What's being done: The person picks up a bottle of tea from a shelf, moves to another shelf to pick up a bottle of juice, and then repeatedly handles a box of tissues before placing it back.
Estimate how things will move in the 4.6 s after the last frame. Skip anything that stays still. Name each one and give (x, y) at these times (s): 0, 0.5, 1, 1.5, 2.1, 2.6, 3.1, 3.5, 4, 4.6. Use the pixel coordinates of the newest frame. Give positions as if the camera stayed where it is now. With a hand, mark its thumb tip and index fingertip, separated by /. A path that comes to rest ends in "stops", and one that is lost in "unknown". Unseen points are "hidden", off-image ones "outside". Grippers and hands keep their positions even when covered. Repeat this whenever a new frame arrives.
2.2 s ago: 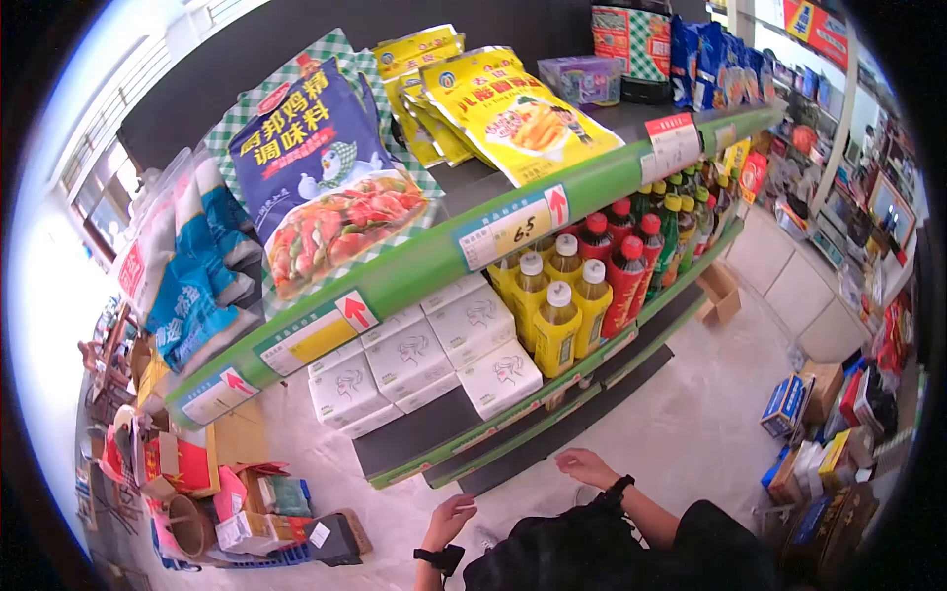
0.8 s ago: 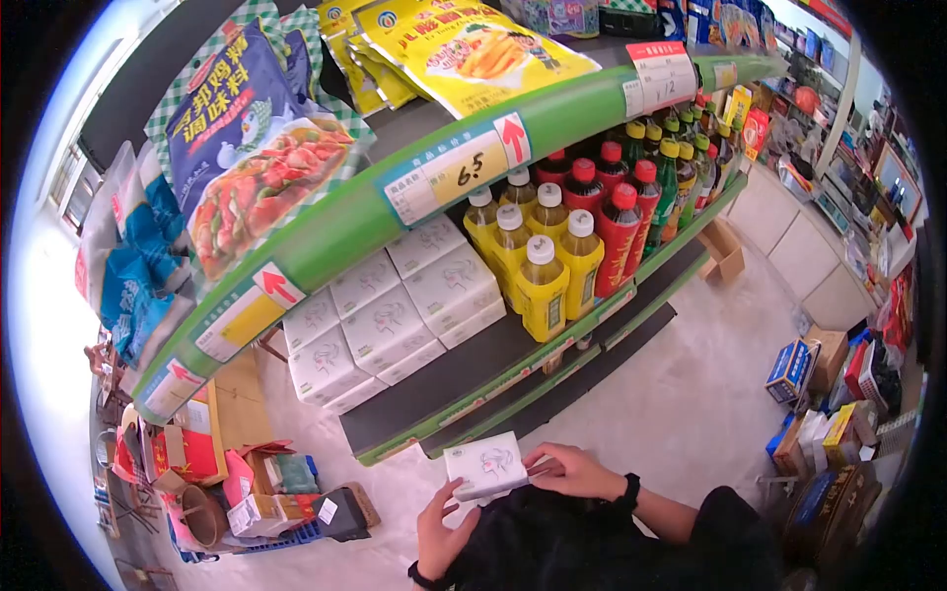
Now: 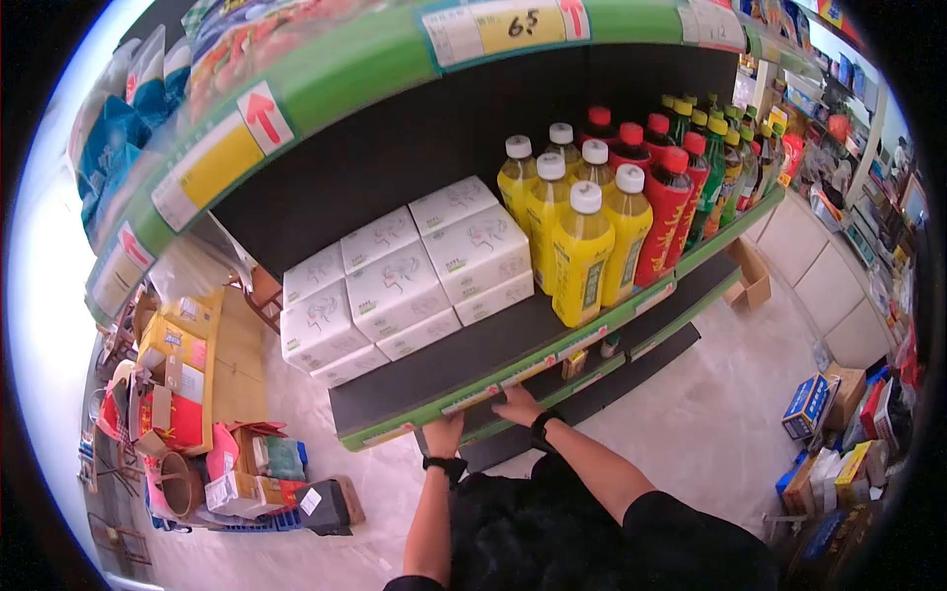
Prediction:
white tissue pack: (321, 328) (321, 328) (321, 328) (321, 328) (321, 328) (327, 330) (313, 350) (343, 486) (453, 475) (529, 385)
left hand: (456, 410)/(447, 402) (421, 419)/(416, 417) (415, 437)/(401, 429) (479, 537)/(477, 529) (368, 443)/(354, 413) (299, 388)/(270, 348) (298, 414)/(269, 383) (332, 539)/(308, 516) (445, 507)/(432, 491) (532, 423)/(519, 393)
right hand: (493, 407)/(496, 382) (485, 408)/(496, 403) (502, 414)/(505, 391) (636, 458)/(632, 451) (435, 467)/(414, 434) (330, 391)/(333, 327) (332, 424)/(311, 368) (421, 550)/(375, 493) (497, 495)/(483, 467) (551, 407)/(551, 386)

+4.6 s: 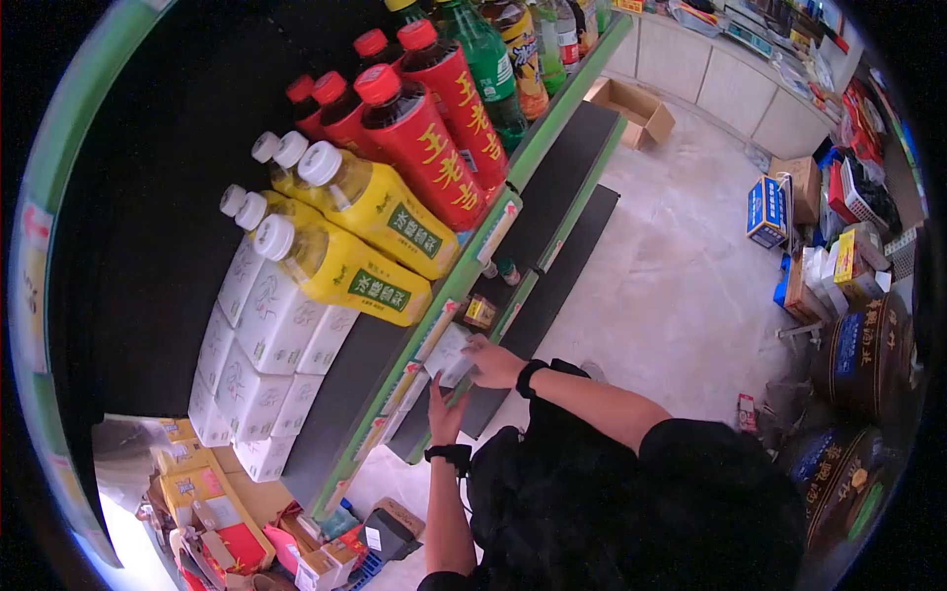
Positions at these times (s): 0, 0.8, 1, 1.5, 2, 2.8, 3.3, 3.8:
white tissue pack: (249, 396) (249, 396) (249, 396) (249, 396) (249, 396) (240, 394) (298, 513) (457, 458)
left hand: (468, 397)/(442, 375) (458, 366)/(448, 347) (456, 358)/(444, 343) (463, 361)/(448, 351) (463, 504)/(459, 495) (269, 445)/(224, 433) (351, 586)/(317, 579) (478, 517)/(456, 488)
right hand: (474, 376)/(465, 354) (434, 353)/(427, 335) (419, 348)/(414, 334) (418, 351)/(414, 343) (588, 387)/(587, 384) (289, 456)/(243, 406) (338, 533)/(294, 487) (481, 458)/(474, 435)

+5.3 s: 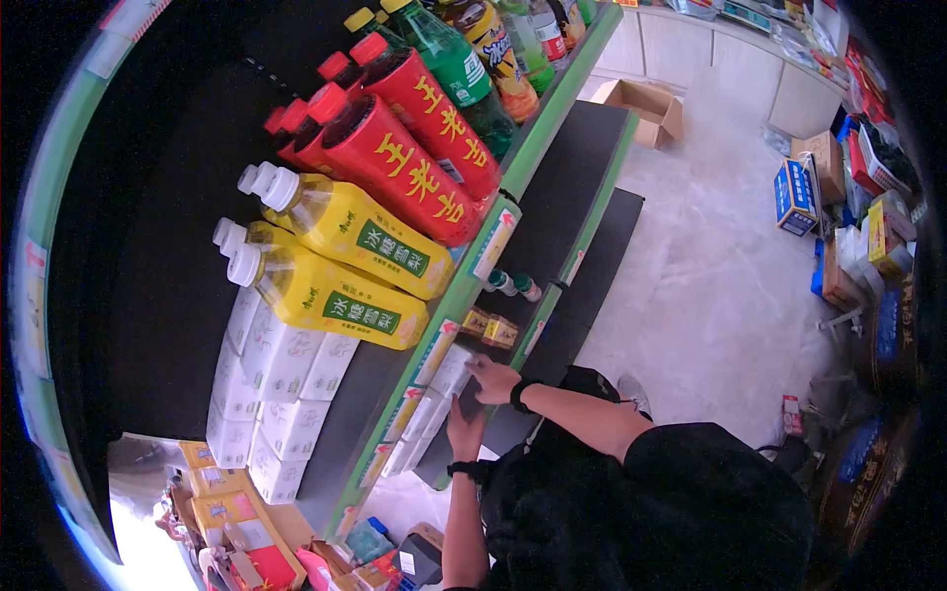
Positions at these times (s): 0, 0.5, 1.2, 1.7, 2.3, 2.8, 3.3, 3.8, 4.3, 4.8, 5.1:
white tissue pack: (281, 355) (281, 355) (281, 355) (281, 355) (281, 355) (272, 349) (319, 484) (468, 419) (459, 381) (451, 384) (448, 375)
left hand: (481, 413)/(452, 398) (382, 470)/(380, 462) (386, 474)/(391, 461) (394, 479)/(395, 472) (358, 517)/(353, 493) (285, 419)/(242, 393) (345, 552)/(304, 527) (481, 472)/(456, 445) (470, 412)/(445, 389) (462, 405)/(435, 382) (455, 399)/(439, 382)
right hand: (480, 395)/(469, 366) (443, 414)/(433, 396) (407, 389)/(410, 381) (425, 392)/(429, 382) (500, 439)/(491, 426) (307, 412)/(265, 343) (382, 536)/(333, 478) (499, 432)/(483, 398) (472, 381)/(451, 356) (447, 384)/(444, 349) (427, 377)/(430, 344)

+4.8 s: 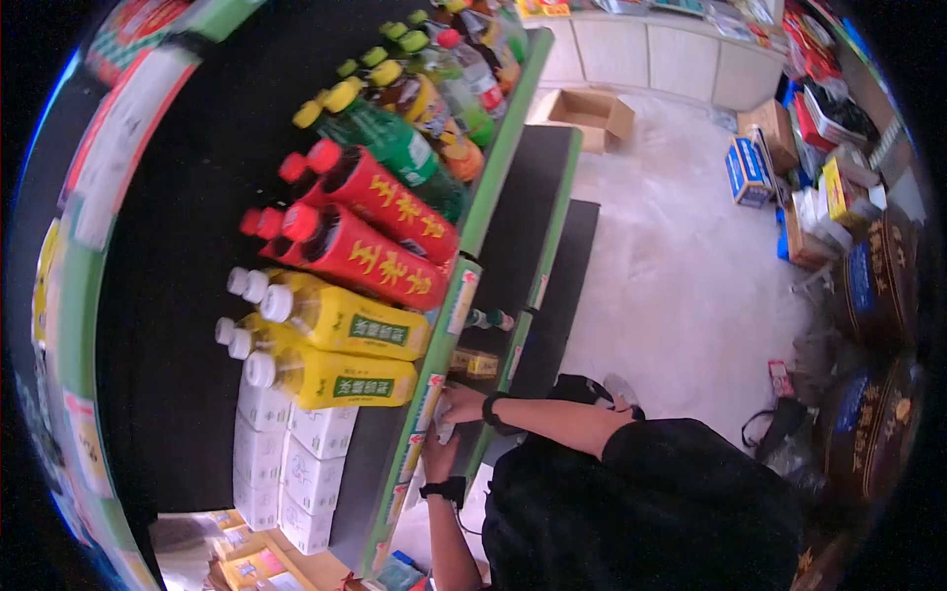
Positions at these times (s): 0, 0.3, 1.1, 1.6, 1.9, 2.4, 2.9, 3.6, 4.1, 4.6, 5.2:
white tissue pack: (305, 522) (305, 522) (305, 522) (305, 522) (305, 522) (301, 519) (311, 534) (466, 507) (461, 413) hidden hidden
left hand: (459, 436)/(431, 419) (452, 432)/(434, 419) (484, 448)/(478, 436) (514, 564)/(515, 556) (366, 585)/(353, 576) (310, 551)/(293, 545) (318, 572)/(305, 565) (480, 561)/(453, 543) (463, 437)/(442, 426) (468, 432)/(447, 419) (474, 460)/(464, 450)
right hand: (442, 420)/(434, 389) (423, 417)/(420, 386) (467, 400)/(464, 385) (670, 413)/(676, 405) (440, 583)/(411, 560) (338, 573)/(306, 546) (334, 576)/(298, 547) (490, 514)/(480, 500) (469, 421)/(456, 406) (453, 419)/(447, 402) (454, 410)/(455, 399)

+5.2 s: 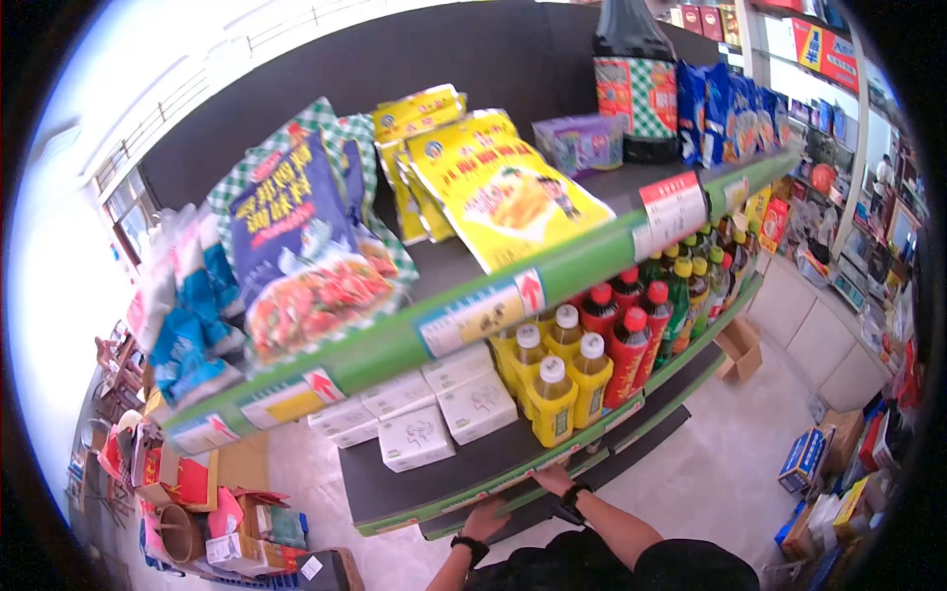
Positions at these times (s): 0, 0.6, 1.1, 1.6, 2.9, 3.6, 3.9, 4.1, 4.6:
white tissue pack: (416, 437) (416, 437) (415, 436) (406, 469) (403, 446) hidden hidden hidden hidden
left hand: (508, 514)/(503, 503) (433, 532)/(428, 521) (419, 474)/(394, 450) (406, 518)/(388, 497) (400, 483)/(398, 468) (398, 534)/(403, 524) (462, 551)/(463, 539) (472, 473)/(456, 446) (478, 450)/(461, 434)
right hand: (528, 473)/(530, 468) (523, 520)/(518, 509) (443, 485)/(438, 446) (452, 529)/(440, 495) (406, 479)/(421, 457) (495, 554)/(495, 543) (578, 557)/(578, 545) (528, 507)/(522, 476) (499, 471)/(500, 435)

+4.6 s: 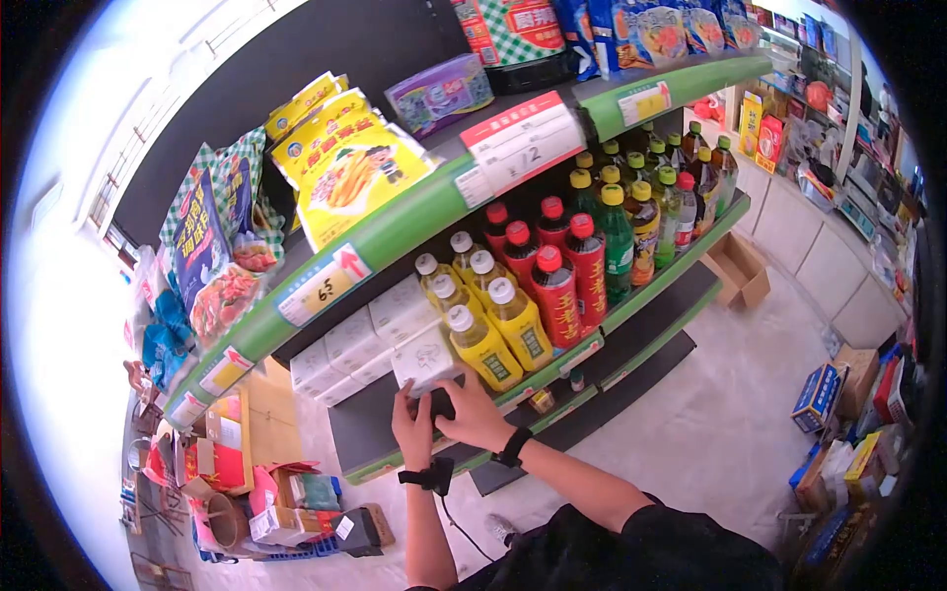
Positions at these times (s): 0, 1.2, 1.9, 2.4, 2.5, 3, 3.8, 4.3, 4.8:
white tissue pack: (425, 361) (457, 422) (467, 395) hidden hidden hidden hidden hidden hidden
white tissue pack: (312, 368) (312, 368) (312, 368) (312, 368) (312, 368) (312, 368) (329, 388) (335, 395) (324, 425)
left hand: (425, 398)/(411, 383) (454, 456)/(442, 432) (405, 428)/(389, 413) (405, 434)/(391, 425) (412, 446)/(400, 437) (460, 482)/(461, 469) (319, 410)/(296, 396) (317, 416)/(289, 391) (308, 464)/(291, 439)
right hand: (441, 417)/(439, 383) (488, 438)/(488, 427) (450, 407)/(450, 398) (456, 436)/(455, 421) (477, 459)/(476, 449) (524, 467)/(520, 456) (326, 422)/(323, 386) (319, 421)/(324, 375) (330, 447)/(327, 419)

